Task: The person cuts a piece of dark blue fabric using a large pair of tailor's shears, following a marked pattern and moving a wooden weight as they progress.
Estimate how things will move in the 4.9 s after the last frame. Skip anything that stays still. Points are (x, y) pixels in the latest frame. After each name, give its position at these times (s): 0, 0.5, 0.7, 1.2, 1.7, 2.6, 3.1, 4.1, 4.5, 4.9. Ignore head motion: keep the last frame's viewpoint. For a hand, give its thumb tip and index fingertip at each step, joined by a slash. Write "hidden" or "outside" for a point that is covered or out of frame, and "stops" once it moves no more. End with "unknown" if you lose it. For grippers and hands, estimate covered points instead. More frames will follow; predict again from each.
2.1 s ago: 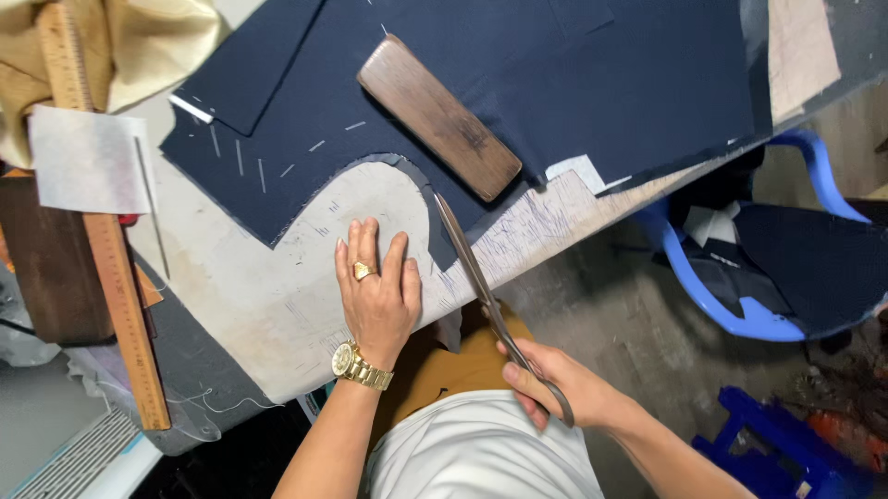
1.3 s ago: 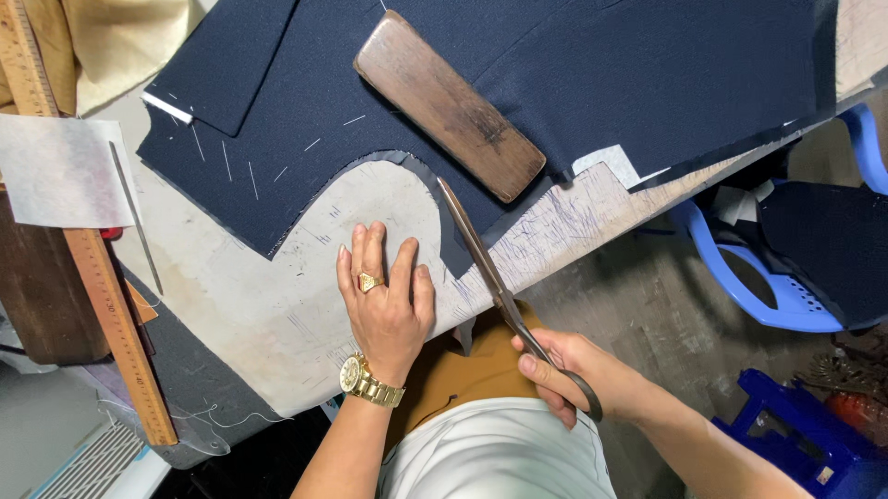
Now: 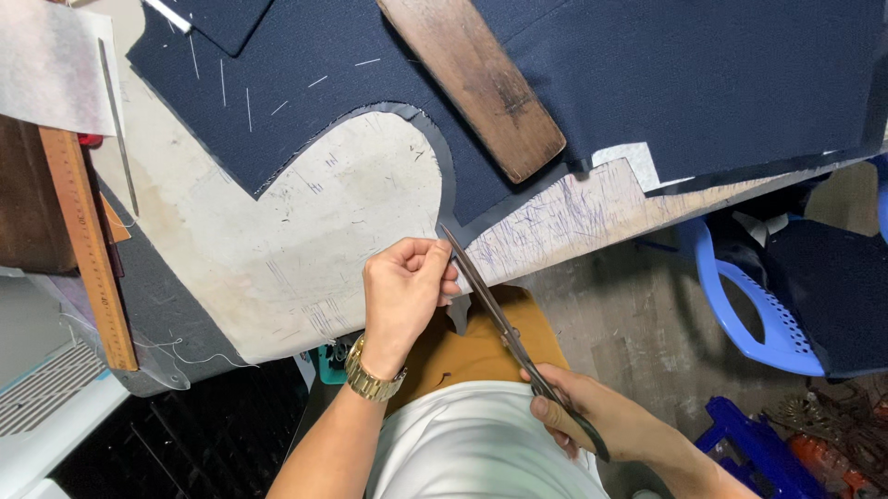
large tailor's shears: (512, 340) (509, 328) (509, 327) (526, 370) (430, 344) (432, 329) (432, 328) (438, 320) stops
left hand: (447, 241)/(452, 257) (445, 243)/(450, 257) (446, 241)/(450, 256) (442, 301)/(432, 334) (427, 216)/(432, 236) (442, 212)/(442, 233) (443, 212)/(441, 231) (442, 216)/(440, 237) (442, 215)/(444, 228) (444, 217)/(446, 227)
right hand: (532, 406)/(515, 389) (526, 400)/(519, 388) (521, 397)/(514, 378) (548, 444)/(551, 450) (414, 410)/(404, 400) (410, 389)/(407, 371) (405, 383)/(401, 378) (412, 379)/(414, 376) (414, 374)/(411, 367) (418, 376)/(415, 373)

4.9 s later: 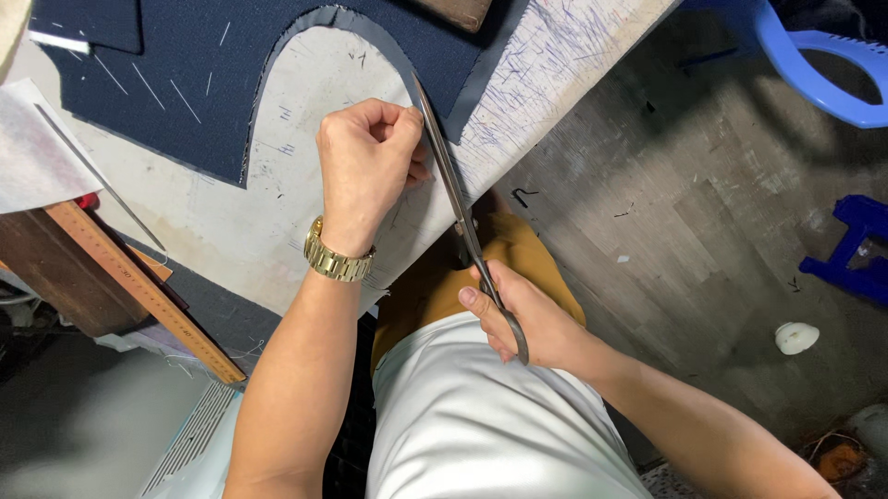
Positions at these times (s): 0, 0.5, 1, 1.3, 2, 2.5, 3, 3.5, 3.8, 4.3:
large tailor's shears: (466, 225) (471, 219) (478, 205) (485, 200) (495, 178) (503, 155) (503, 139) (506, 108) (511, 102) (508, 82)
left hand: (411, 117)/(421, 128) (410, 119)/(420, 130) (407, 120)/(416, 133) (406, 119)/(415, 132) (404, 119)/(412, 132) (400, 121)/(408, 136) (399, 123)/(411, 137) (402, 125)/(410, 139) (401, 129)/(411, 141) (400, 128)/(401, 151)
right hand: (466, 291)/(467, 292) (476, 282)/(477, 287) (486, 273)/(485, 281) (500, 273)/(503, 282) (525, 244)/(525, 248) (540, 217)/(548, 232) (543, 194)/(558, 212) (549, 160)/(587, 169) (560, 153)/(596, 163) (570, 130)/(581, 140)

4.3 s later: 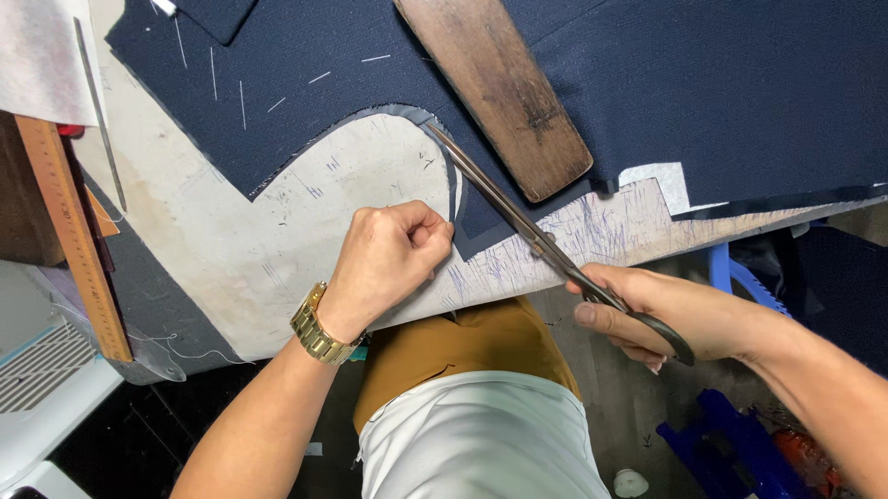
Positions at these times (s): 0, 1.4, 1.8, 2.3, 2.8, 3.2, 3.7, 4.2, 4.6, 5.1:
large tailor's shears: (542, 244) (567, 297) (593, 332) (676, 252) (652, 189) (515, 346) (394, 356) (382, 335) (381, 317) (381, 315)
wooden block weight: (493, 85) (493, 85) (493, 85) (493, 85) (499, 77) (483, 58) stops
left hand: (436, 229)/(427, 250) (434, 357)/(407, 373) (403, 217)/(386, 226) (464, 171)/(516, 145) (460, 121)/(563, 71) (438, 224)/(466, 222) (442, 252)/(456, 251) (453, 250)/(470, 255) stops
right hand: (574, 316)/(576, 322) (616, 372)/(651, 371) (617, 413)/(601, 388) (607, 310)/(614, 301) (575, 236)/(594, 227) (462, 413)/(454, 393) (346, 410)/(334, 428) (317, 372)/(307, 368) (311, 345)/(302, 353) (312, 339)/(298, 354)

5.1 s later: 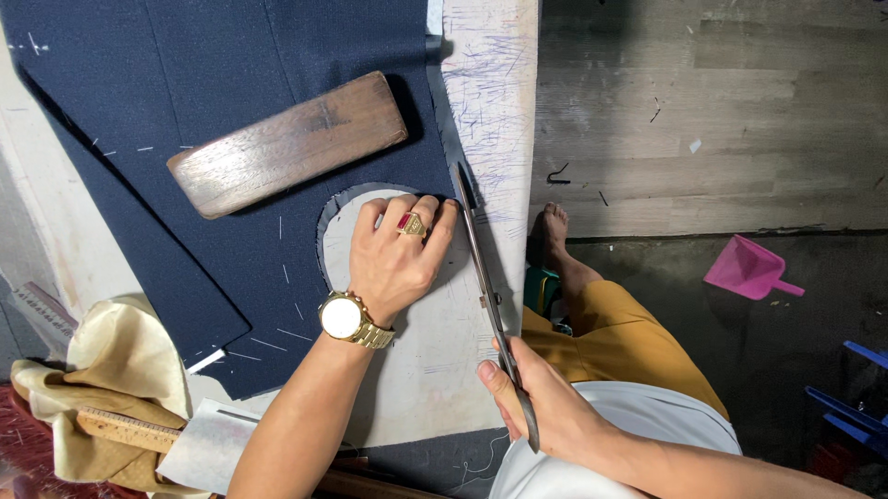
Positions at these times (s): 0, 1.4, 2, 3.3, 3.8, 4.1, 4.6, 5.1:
large tailor's shears: (490, 299) (483, 274) (483, 273) (470, 238) (514, 270) (560, 204) (516, 246) (470, 281)
wooden block weight: (287, 146) (287, 146) (287, 146) (287, 146) (288, 148) (161, 100) (161, 109) (161, 109)
dark blue fabric panel: (243, 49) (243, 49) (243, 49) (243, 49) (243, 49) (243, 49) (242, 4) (234, 14)
left hand: (439, 221)/(451, 202) (437, 223)/(452, 202) (430, 219)/(448, 199) (437, 217)/(446, 201) (341, 170)/(296, 103) (254, 123)/(242, 82) (437, 184)/(425, 187) (425, 194)/(414, 196)
right hand: (480, 365)/(494, 381) (468, 343)/(477, 341) (468, 341)/(478, 344) (447, 307)/(462, 309) (505, 343)/(507, 335) (531, 284)/(534, 261) (502, 322)/(511, 320) (464, 347)/(471, 361)

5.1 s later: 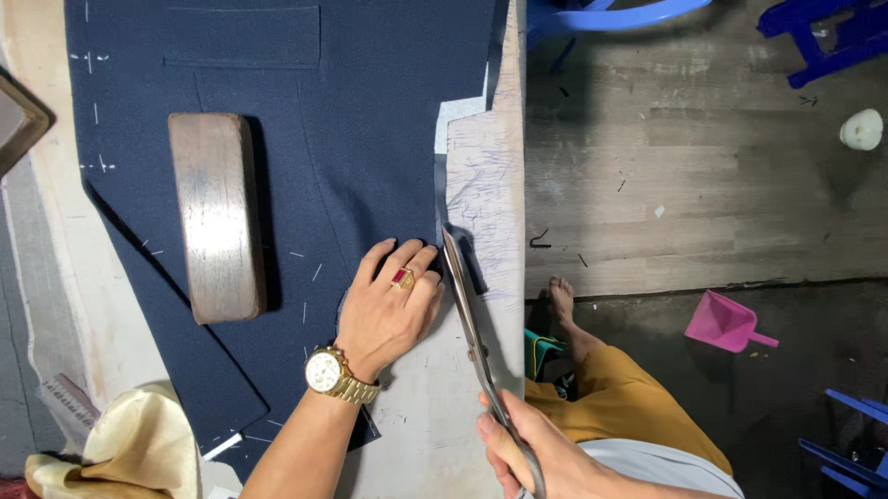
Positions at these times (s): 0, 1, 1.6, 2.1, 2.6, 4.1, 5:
large tailor's shears: (477, 353) (450, 308) (446, 313) (441, 269) (438, 268) (433, 256) (433, 244)
left hand: (439, 280)/(429, 282) (436, 278)/(427, 279) (434, 279)/(427, 277) (407, 275)/(416, 268) (395, 269)/(408, 265) (374, 259)/(387, 240) (367, 257)/(378, 232)
right hand: (476, 418)/(481, 431) (429, 367)/(434, 369) (423, 365)/(430, 375) (411, 325)/(421, 344) (408, 323)/(416, 342) (400, 304)/(406, 328) (395, 291)/(403, 317)

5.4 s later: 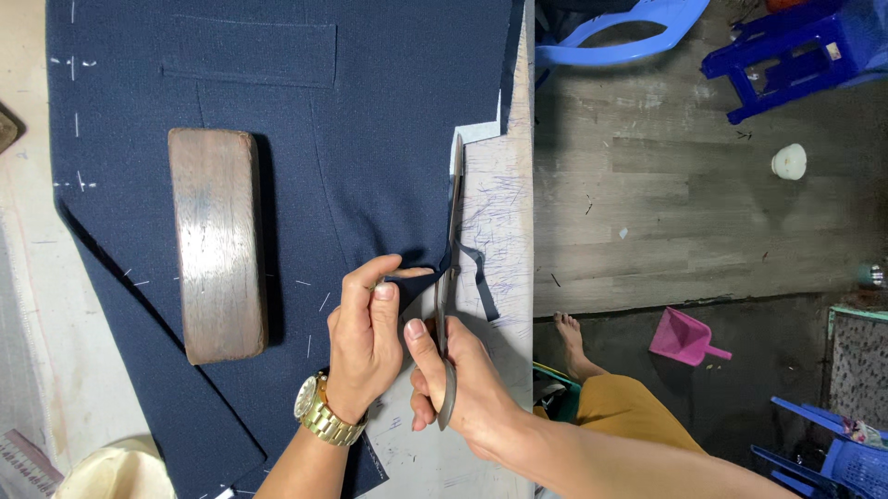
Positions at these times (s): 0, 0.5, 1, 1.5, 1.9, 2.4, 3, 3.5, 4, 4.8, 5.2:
large tailor's shears: (448, 270) (447, 265) (446, 262) (481, 352) (599, 215) (636, 103) (583, 114) (574, 121) (572, 122) (589, 111) (587, 72)
dark blue fabric panel: (294, 166) (295, 167) (295, 165) (300, 175) (346, 149) stops
long dark fabric strip with white end: (470, 249) (470, 249) (470, 249) (470, 249) (470, 249) (470, 249) (450, 211) (449, 216) (447, 221) stops
left hand: (387, 290)/(394, 261) (387, 290)/(394, 261) (386, 290)/(396, 262) (430, 317)/(433, 301) (464, 247)/(472, 227) (504, 182)/(501, 173) (483, 129)/(504, 129) (482, 131)/(503, 131) (481, 131)/(501, 134) (491, 138)/(508, 137) (543, 180)/(540, 186)
right hand: (411, 321)/(416, 348) (407, 315)/(411, 339) (408, 310)/(410, 335) (482, 429)/(472, 431) (644, 274)/(626, 264) (707, 97)/(682, 129) (653, 110)/(634, 131) (645, 121)/(623, 134) (642, 120)/(622, 135) (660, 103)/(641, 120) (666, 69)/(638, 92)

